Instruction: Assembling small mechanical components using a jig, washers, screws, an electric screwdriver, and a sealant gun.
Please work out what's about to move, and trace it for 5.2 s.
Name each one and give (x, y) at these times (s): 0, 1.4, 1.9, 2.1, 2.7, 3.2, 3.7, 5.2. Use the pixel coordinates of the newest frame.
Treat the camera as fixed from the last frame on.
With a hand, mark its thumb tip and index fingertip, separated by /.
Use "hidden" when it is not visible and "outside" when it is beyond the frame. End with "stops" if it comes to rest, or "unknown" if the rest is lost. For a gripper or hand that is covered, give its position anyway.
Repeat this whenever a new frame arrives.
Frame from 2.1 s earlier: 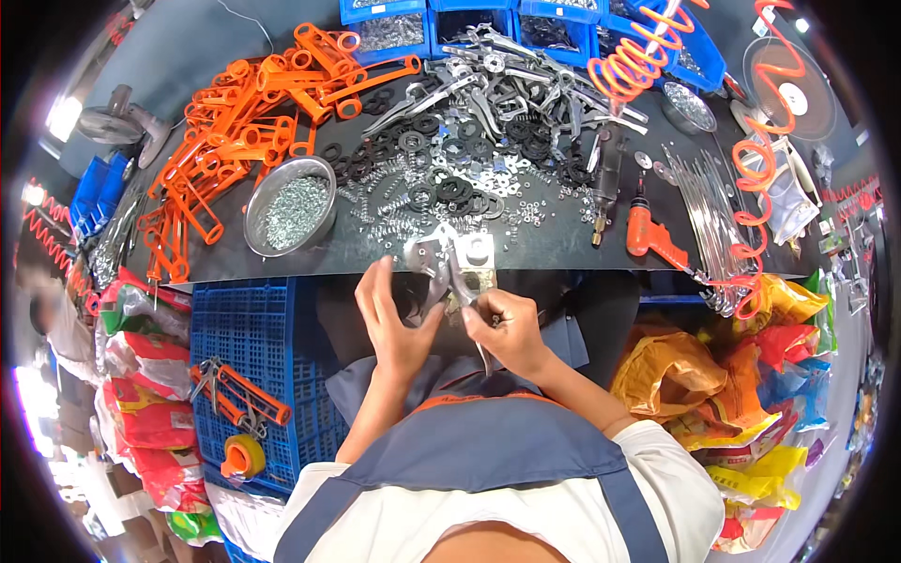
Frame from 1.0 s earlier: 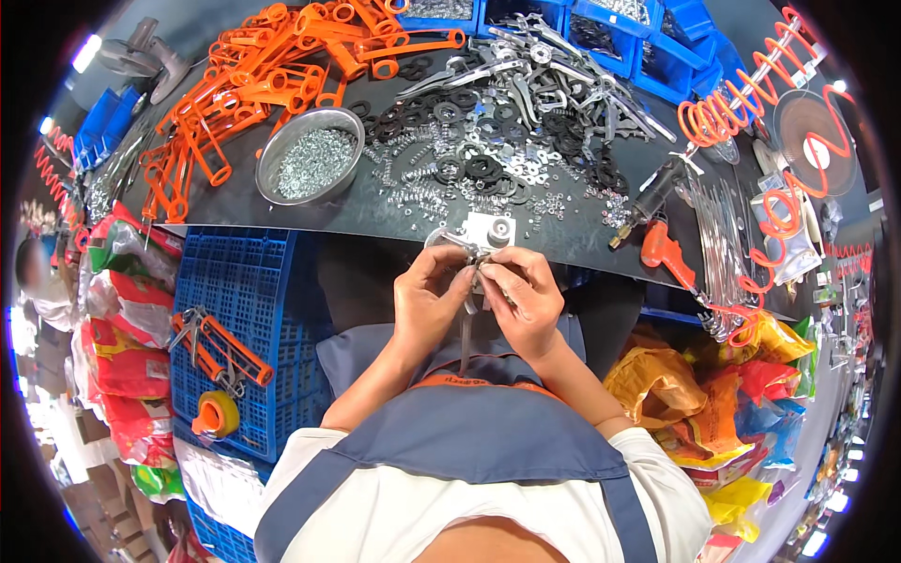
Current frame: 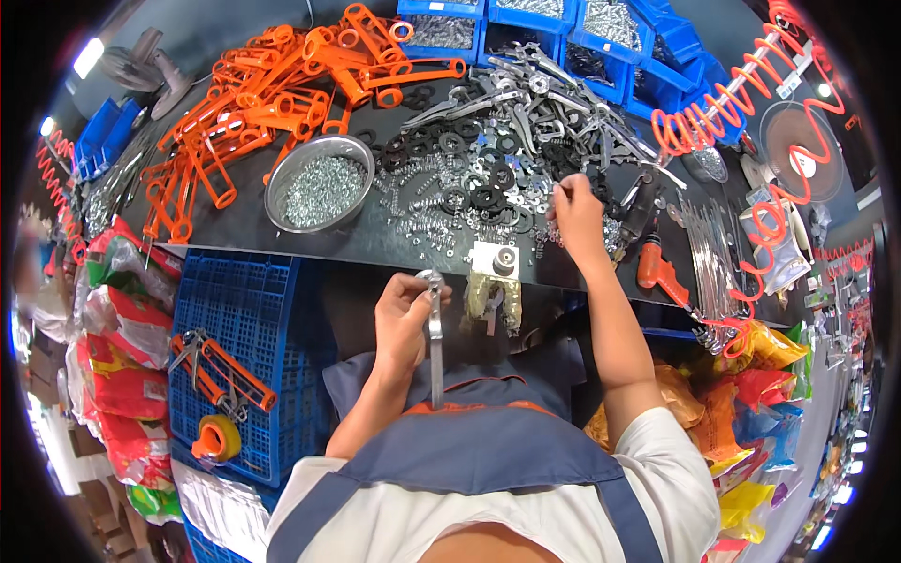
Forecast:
silver caulking gun handle assembly: (435, 307) (417, 303) (437, 311) (433, 313) (437, 295) (397, 294) (386, 277) (491, 321)
steel plunger rod: hidden hidden hidden hidden (560, 284) (468, 303) (477, 304) (530, 357)
left hand: (430, 290)/(429, 285) (414, 293)/(415, 261) (436, 304)/(433, 272) (432, 312)/(428, 277) (450, 296)/(426, 257) (410, 283)/(385, 256) (411, 290)/(391, 257) (497, 332)/(507, 311)
right hand: (554, 192)/(555, 195) (702, 295)/(706, 293) (689, 294)/(700, 287) (688, 291)/(694, 288) (588, 326)/(579, 302) (560, 347)/(531, 324) (571, 348)/(541, 328) (538, 212)/(554, 211)

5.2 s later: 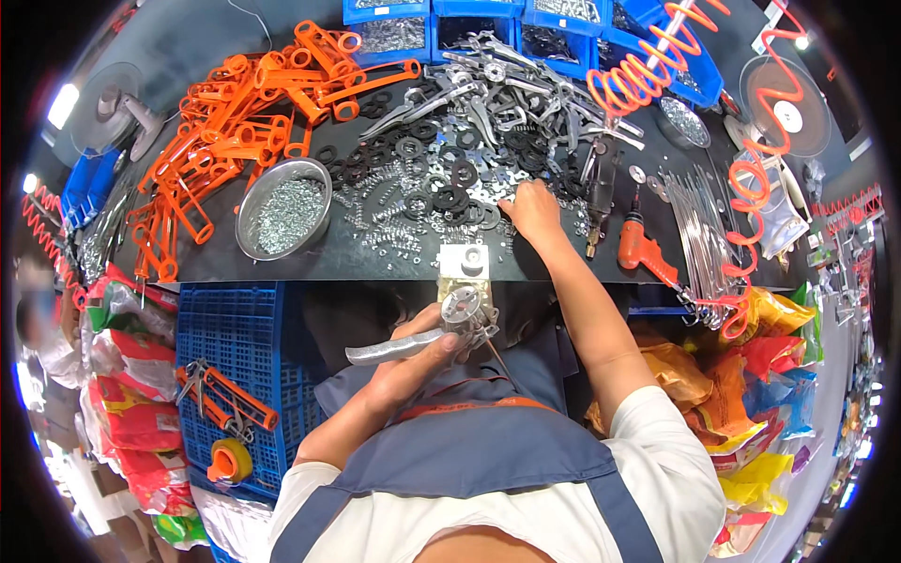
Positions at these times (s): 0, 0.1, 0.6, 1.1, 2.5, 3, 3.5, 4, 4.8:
silver caulking gun handle assembly: (453, 327) (445, 322) (457, 316) (483, 313) (462, 339) (484, 336) (478, 336) (494, 334) (511, 328)
steel plunger rod: (497, 359) (491, 357) (499, 362) (522, 363) (507, 362) (518, 365) (505, 369) (516, 374) (528, 376)
small silver washer plate: hidden hidden (492, 285) (507, 315) hidden hidden hidden hidden hidden
left hand: (457, 339)/(472, 314) (449, 333)/(465, 317) (464, 328)/(461, 323) (490, 331)/(488, 310) (474, 356)/(475, 343) (490, 352)/(496, 339) (480, 354)/(479, 347) (498, 349)/(488, 345) (514, 343)/(534, 299)
right hand: (506, 203)/(523, 199) (500, 200)/(515, 199) (510, 286)/(513, 287) (527, 322)/(521, 314) (614, 163)/(627, 164) (611, 189)/(610, 184) (540, 185)/(544, 182) (502, 307)/(495, 280) (543, 315)/(517, 302)

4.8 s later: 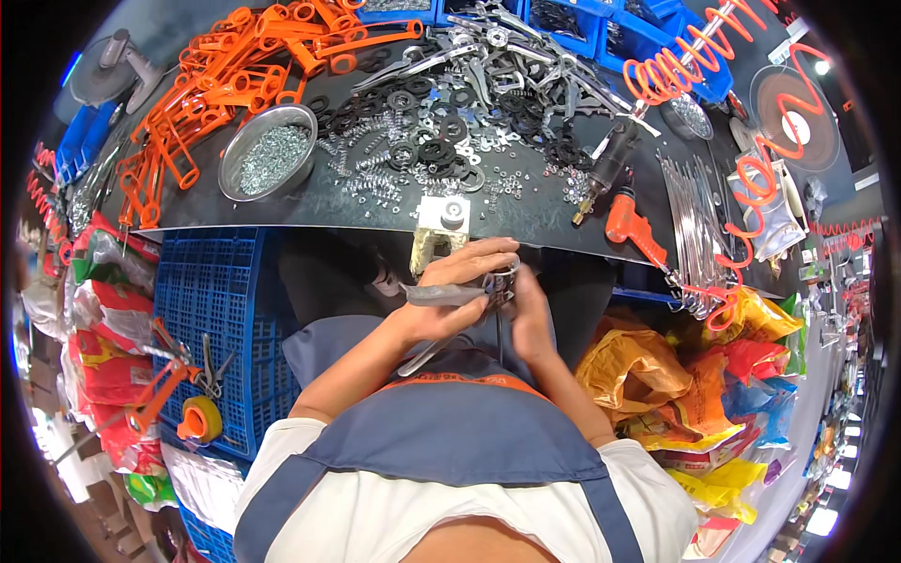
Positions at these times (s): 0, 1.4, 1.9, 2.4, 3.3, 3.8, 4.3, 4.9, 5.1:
silver caulking gun handle assembly: (487, 287) (439, 268) (441, 266) (441, 269) stops
steel plunger rod: (500, 338) (441, 348) stops
black plastic ring: hidden (450, 221) (444, 241) (443, 247) stops
orange caulking gun frame: hidden hidden hidden hidden hidden hidden (183, 100) (221, 168) (266, 172)
left hand: (487, 300)/(511, 255) (412, 285)/(419, 251) (431, 273)/(432, 254) (431, 271)/(431, 261) (409, 275)/(419, 238) (237, 107)/(231, 115) (179, 112)/(183, 97) (198, 208)/(244, 169) (287, 259)/(303, 179)
right hand: (522, 277)/(496, 263) (483, 237)/(487, 223) (452, 277)/(445, 260) (462, 275)/(458, 254) (612, 172)/(619, 165) (603, 176)/(608, 169) (605, 190)/(606, 182) (594, 185)/(596, 184) (597, 194)/(598, 179)

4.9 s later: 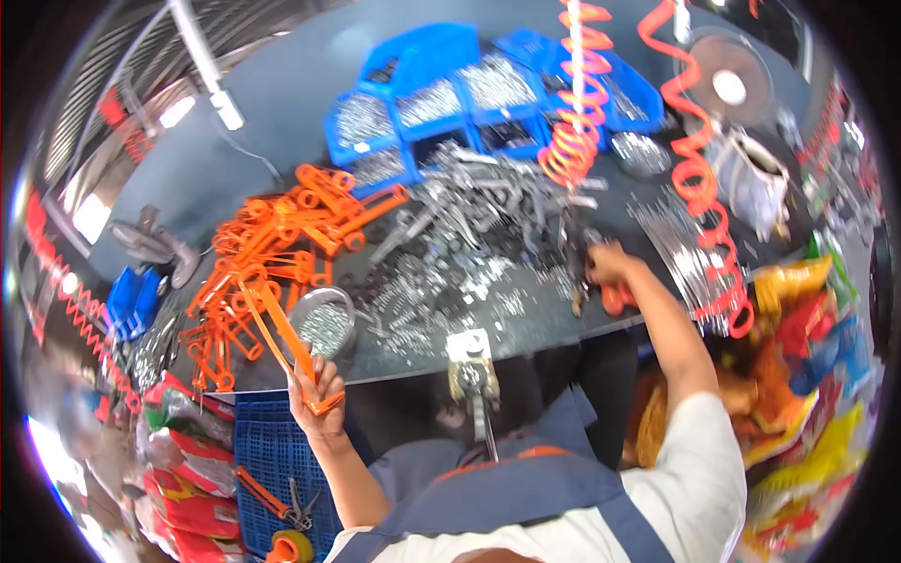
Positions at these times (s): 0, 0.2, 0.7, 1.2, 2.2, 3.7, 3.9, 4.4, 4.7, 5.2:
orange caulking gun frame: (289, 345) (338, 345) (387, 353) (436, 329) (449, 328) (444, 331) (440, 330) (417, 326) stops
orange pistol-grip power screwdriver: (617, 296) (617, 296) (617, 296) (617, 296) (617, 296) (617, 296) (617, 296) (634, 286) (636, 283) (639, 340)
left hand: (278, 375)/(307, 345) (354, 405)/(353, 347) (444, 403)/(418, 353) (472, 392)/(457, 350) (486, 387)/(470, 356) (482, 400)/(475, 371) (473, 402)/(457, 362) (358, 328)/(347, 317) (326, 307)/(330, 307) (322, 329)/(329, 330)
right hand: (590, 272)/(592, 270) (594, 278)/(592, 265) (600, 292)/(594, 275) (607, 290)/(599, 265) (608, 289)/(594, 271) (487, 387)/(506, 387) (515, 367)/(526, 365) (659, 299)/(645, 273) (656, 299)/(648, 277) (634, 370)/(615, 337)

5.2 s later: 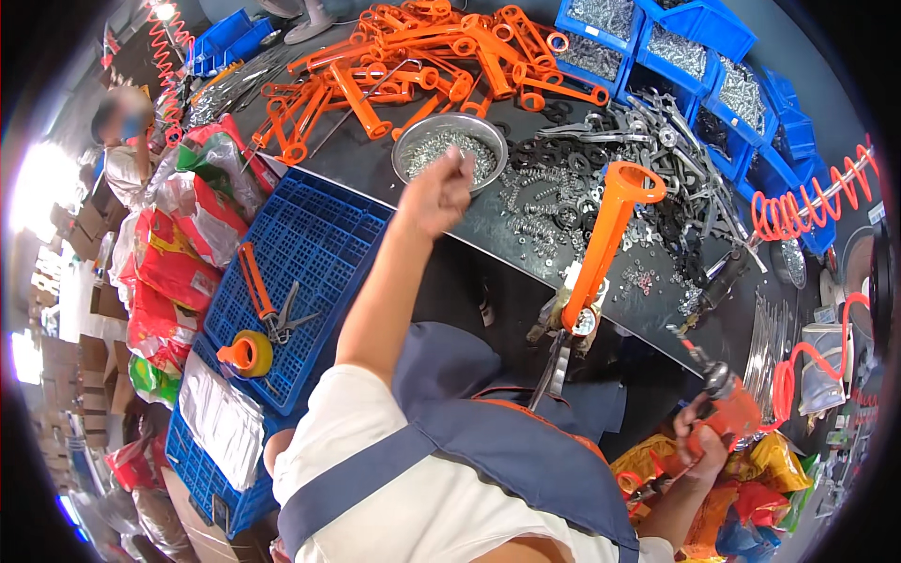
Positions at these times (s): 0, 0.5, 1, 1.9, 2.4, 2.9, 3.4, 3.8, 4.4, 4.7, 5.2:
orange caulking gun frame: (605, 242) (605, 242) (605, 242) (622, 280) (610, 241) (610, 241) (610, 241) (610, 241) (598, 240) (623, 261) (633, 268)
orange pistol-grip power screwdriver: (729, 411) (654, 391) (657, 397) (657, 339) (692, 366) (680, 390) (671, 398) (662, 401) (668, 349) (658, 333) (635, 304)
left hand: (454, 157)/(461, 163) (534, 323)/(542, 329) (545, 331)/(546, 350) (563, 346)/(576, 334) (554, 341)/(562, 347) (550, 331)/(554, 339) (552, 324)/(550, 355) (541, 319)/(539, 363) (570, 344)/(576, 332) stops
right hand: (705, 429)/(706, 386) (619, 418)/(615, 379) (620, 427)/(622, 392) (635, 377)/(634, 357) (661, 406)/(662, 362) (643, 426)/(642, 386) (634, 431)/(634, 389) (622, 435)/(625, 390) (642, 383)/(645, 346) (643, 372)/(638, 344) (649, 342)/(658, 346)

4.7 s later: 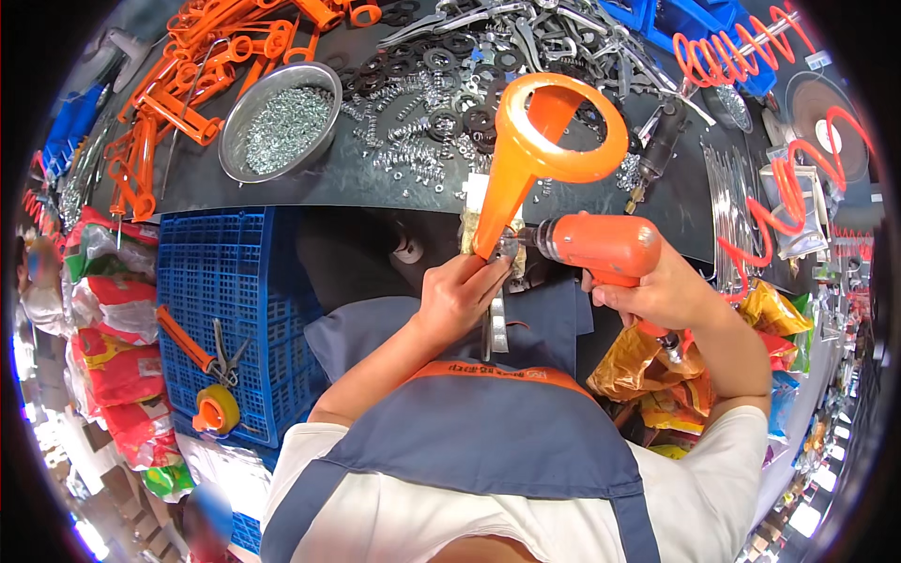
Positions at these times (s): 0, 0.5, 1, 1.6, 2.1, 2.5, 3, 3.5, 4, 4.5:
orange caulking gun frame: (528, 166) (545, 172) (532, 173) (532, 173) (532, 173) (532, 173) (553, 181) (542, 194) stops
orange pistol-grip power screwdriver: (605, 248) (562, 221) (646, 312) (634, 312) (614, 318) (640, 313) (581, 259) (726, 261) (670, 200) (676, 204)
left hand: (502, 274)/(504, 263) (502, 273)/(503, 263) (427, 255)/(444, 252) (450, 270)/(468, 272) (449, 272)/(461, 289) (462, 269)/(465, 270) (513, 267)/(491, 226) (329, 149)/(303, 131) (197, 139)/(187, 145) (196, 162)/(200, 166)
right hand: (599, 293)/(583, 258) (597, 258)/(609, 257) (614, 355)/(606, 290) (600, 358)/(587, 308) (581, 361)/(568, 317) (605, 350)/(600, 289) (592, 304)/(581, 274) (699, 287)/(702, 243) (674, 215)/(681, 187) (657, 233)/(659, 214)

